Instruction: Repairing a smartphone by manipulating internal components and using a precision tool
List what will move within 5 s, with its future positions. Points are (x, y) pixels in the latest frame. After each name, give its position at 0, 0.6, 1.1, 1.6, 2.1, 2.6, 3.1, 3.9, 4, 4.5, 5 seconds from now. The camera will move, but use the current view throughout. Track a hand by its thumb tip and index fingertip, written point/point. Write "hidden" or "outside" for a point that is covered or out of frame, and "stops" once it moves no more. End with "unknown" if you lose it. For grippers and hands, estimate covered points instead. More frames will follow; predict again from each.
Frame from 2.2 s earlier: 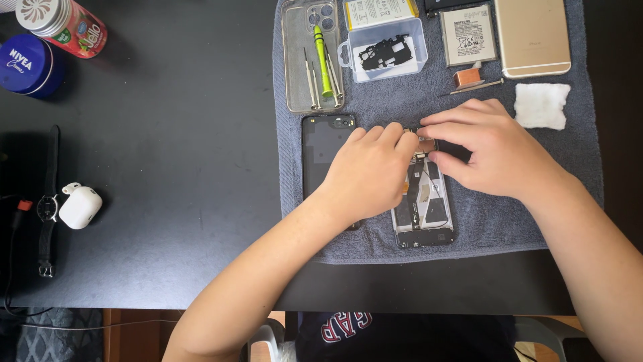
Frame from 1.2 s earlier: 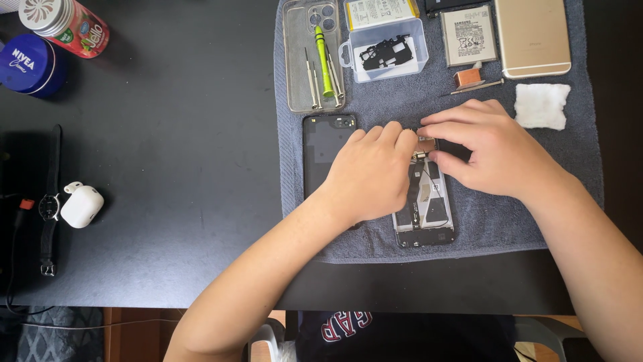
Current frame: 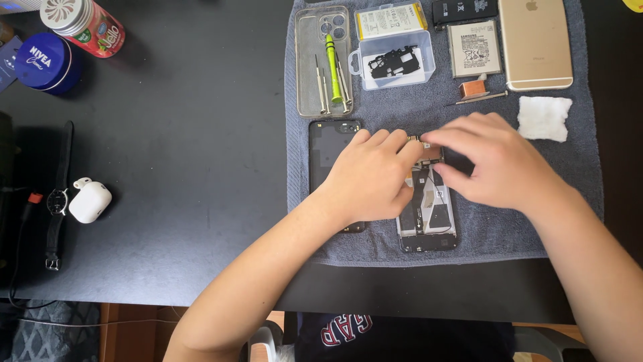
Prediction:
left hand: (405, 182)/(412, 156) (418, 165)/(424, 157) (420, 166)/(428, 154) (419, 166)/(427, 162) (423, 178)/(427, 154) (424, 168)/(425, 156) (423, 170)/(428, 150) (372, 134)/(371, 134) (383, 137)/(377, 140) (395, 141)/(379, 145) (385, 137)/(376, 152)
right hand: (439, 167)/(427, 140) (441, 164)/(429, 139) (445, 161)/(442, 156) (447, 160)/(440, 153) (443, 160)/(442, 155) (443, 160)/(444, 158) (443, 160)/(440, 156) (442, 161)/(438, 153) (440, 161)/(438, 153) (440, 163)/(437, 153) (440, 163)/(432, 151)

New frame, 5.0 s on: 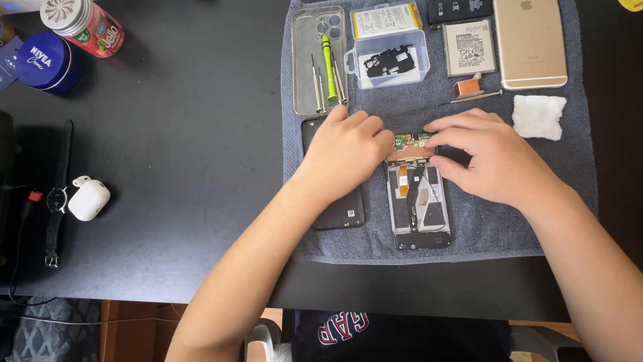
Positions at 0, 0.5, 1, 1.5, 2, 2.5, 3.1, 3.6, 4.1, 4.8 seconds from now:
left hand: (380, 136)/(371, 152) (373, 135)/(372, 160) (376, 131)/(372, 159) (428, 149)/(376, 149) (355, 111)/(358, 136) (367, 118)/(356, 136) (401, 134)/(385, 143) (419, 142)/(390, 146) (431, 150)/(395, 145) (427, 138)/(399, 144)

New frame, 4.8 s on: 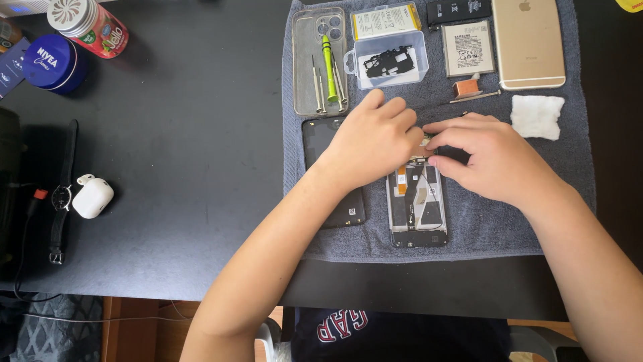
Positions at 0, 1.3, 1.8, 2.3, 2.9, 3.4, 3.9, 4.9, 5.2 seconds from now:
green motherboard with copper shield: (422, 150) (422, 150) (422, 150) (422, 150) (410, 153) (411, 158) stops
left hand: (426, 138)/(398, 144) (389, 108)/(374, 114) (388, 117)/(374, 120) (399, 134)/(386, 130) (394, 165)/(387, 149) (394, 165)/(383, 156) (391, 162)/(383, 161) (400, 158)/(385, 165) (399, 157)/(383, 167)

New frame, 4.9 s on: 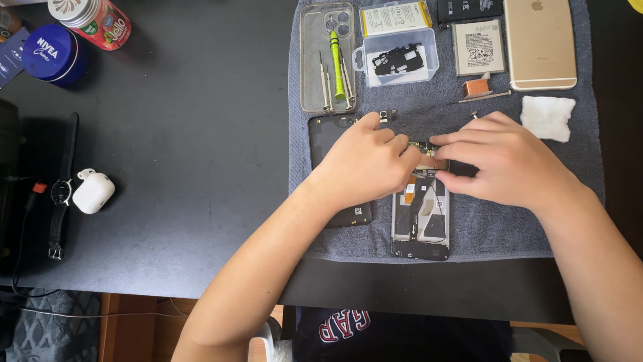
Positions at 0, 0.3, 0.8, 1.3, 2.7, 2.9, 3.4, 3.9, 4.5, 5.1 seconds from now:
green motherboard with copper shield: (427, 160) (427, 159) (426, 159) (427, 153) (438, 131) (438, 130) (438, 132) (442, 145) (461, 105) (395, 60)
left hand: (409, 157)/(394, 164) (408, 156)/(392, 166) (409, 169)/(391, 162) (400, 147)/(384, 158) (420, 144)/(415, 132) (419, 143)/(413, 131) (421, 146)/(419, 118) (425, 163)/(426, 111) (375, 111)/(374, 105) (358, 106)/(354, 104)
right hand: (438, 171)/(438, 160) (438, 172)/(439, 162) (439, 170)/(440, 162) (444, 162)/(441, 152) (467, 128)/(467, 136) (466, 129)/(467, 137) (468, 131)/(468, 138) (452, 164)/(461, 135) (473, 125)/(476, 102) (418, 68)/(417, 61)

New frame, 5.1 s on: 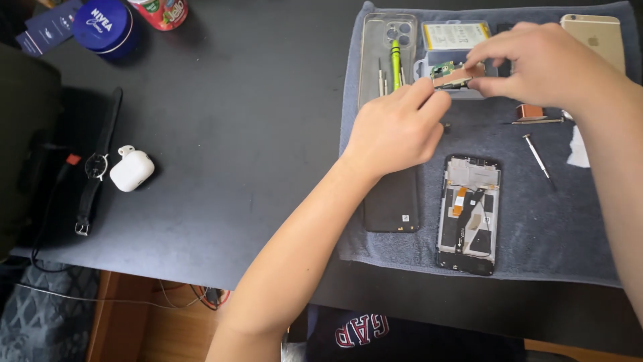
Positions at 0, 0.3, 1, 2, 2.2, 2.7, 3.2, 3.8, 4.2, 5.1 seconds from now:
opened smartphone chassis: (468, 214) (468, 214) (468, 214) (496, 204) (496, 204) (481, 187) (468, 190) stops
silver precision screwdriver: (537, 159) (537, 159) (537, 159) (540, 148) (581, 136) (585, 143) (559, 149) (557, 149) stops
left hand: (426, 115)/(427, 112) (428, 116)/(428, 116) (431, 180)/(437, 174) (454, 218)/(470, 170) (457, 226)/(482, 170) (452, 221)/(446, 165) (433, 224)/(436, 166) (447, 224)/(446, 169) stops
right hand: (476, 85)/(475, 79) (475, 85)/(465, 79) (563, 112)/(560, 105) (538, 152)/(528, 132) (564, 143)/(556, 117) (587, 129)/(597, 114) (562, 137)/(576, 131) (555, 139)/(569, 137) stops

